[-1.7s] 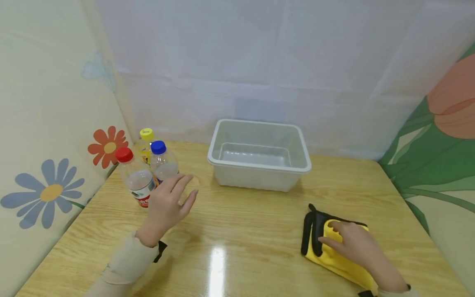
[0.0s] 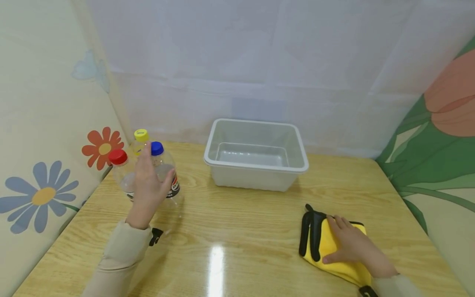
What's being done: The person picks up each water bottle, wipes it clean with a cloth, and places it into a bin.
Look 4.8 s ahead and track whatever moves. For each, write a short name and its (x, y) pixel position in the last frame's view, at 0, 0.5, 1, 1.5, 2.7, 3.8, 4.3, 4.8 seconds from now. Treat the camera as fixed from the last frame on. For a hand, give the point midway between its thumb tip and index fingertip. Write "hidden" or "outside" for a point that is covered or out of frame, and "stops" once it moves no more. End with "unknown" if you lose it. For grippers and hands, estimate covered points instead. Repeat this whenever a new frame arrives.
clear Pepsi bottle with blue cap: (165, 172) (170, 173) (184, 180) (195, 183) (220, 187) (240, 190) stops
yellow cloth with black trim: (332, 244) (331, 245) (329, 251) (325, 249) (318, 224) (309, 211) (307, 211) (303, 210)
left hand: (164, 157) (168, 159) (184, 167) (196, 171) (225, 175) (247, 176) (247, 178) (243, 179)
right hand: (331, 241) (329, 240) (326, 245) (323, 241) (323, 216) (318, 207) (315, 207) (312, 206)

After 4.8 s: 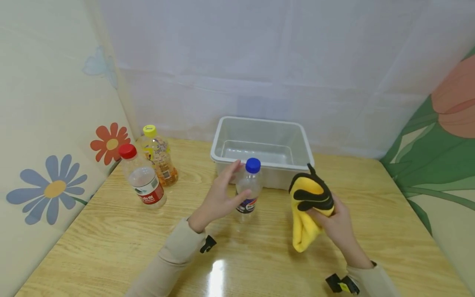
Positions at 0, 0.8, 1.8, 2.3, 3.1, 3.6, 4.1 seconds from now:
yellow cloth with black trim: (308, 208) (286, 195) (274, 197) (273, 202) (268, 212) (267, 218) (269, 218)
left hand: (250, 176) (248, 182) (251, 186) (251, 186) (251, 185) (253, 186) (257, 186)
right hand: (317, 204) (296, 190) (282, 190) (278, 196) (271, 203) stops

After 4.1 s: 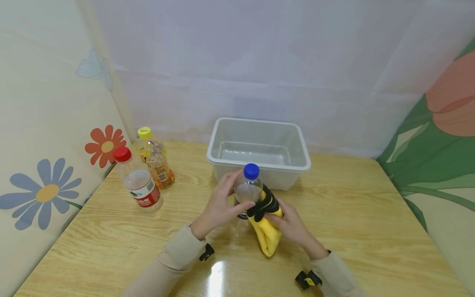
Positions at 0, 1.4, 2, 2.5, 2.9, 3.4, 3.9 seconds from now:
yellow cloth with black trim: (266, 219) (275, 202) (275, 196) (271, 197) (269, 200) (267, 206) (264, 211)
right hand: (269, 207) (283, 197) (283, 189) (276, 189) (272, 192) (269, 197) (266, 203)

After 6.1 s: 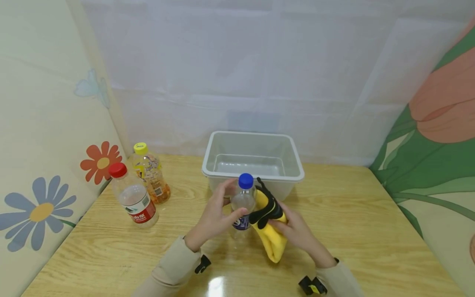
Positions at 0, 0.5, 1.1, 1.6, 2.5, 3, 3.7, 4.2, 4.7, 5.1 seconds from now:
yellow cloth with black trim: (269, 223) (272, 217) (272, 211) (268, 206) (265, 215) (263, 223) (261, 232) (262, 233) (265, 230) (269, 223)
right hand: (274, 211) (277, 208) (277, 204) (273, 196) (267, 203) (264, 210) (261, 214) (260, 216) (266, 215) (272, 211)

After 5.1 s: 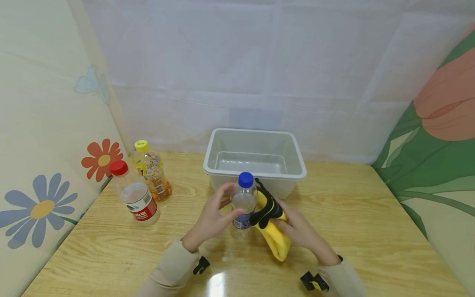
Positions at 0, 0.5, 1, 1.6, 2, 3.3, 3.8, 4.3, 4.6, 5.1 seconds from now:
yellow cloth with black trim: (271, 222) (273, 215) (272, 210) (270, 212) (270, 217) (275, 233) (297, 231) (313, 235) (312, 237) (309, 237)
right hand: (274, 209) (279, 204) (275, 197) (270, 198) (267, 202) (271, 215) (294, 218) (307, 224) (304, 228) (300, 234)

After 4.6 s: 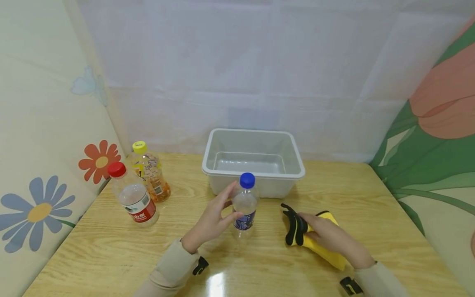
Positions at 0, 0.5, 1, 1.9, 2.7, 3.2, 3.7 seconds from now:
clear Pepsi bottle with blue cap: (244, 205) (245, 205) (244, 204) (243, 196) (246, 164) (238, 135) (233, 122)
left hand: (243, 200) (243, 199) (243, 200) (240, 190) (243, 157) (234, 128) (231, 111)
right hand: (304, 227) (300, 234) (306, 212) (306, 175) stops

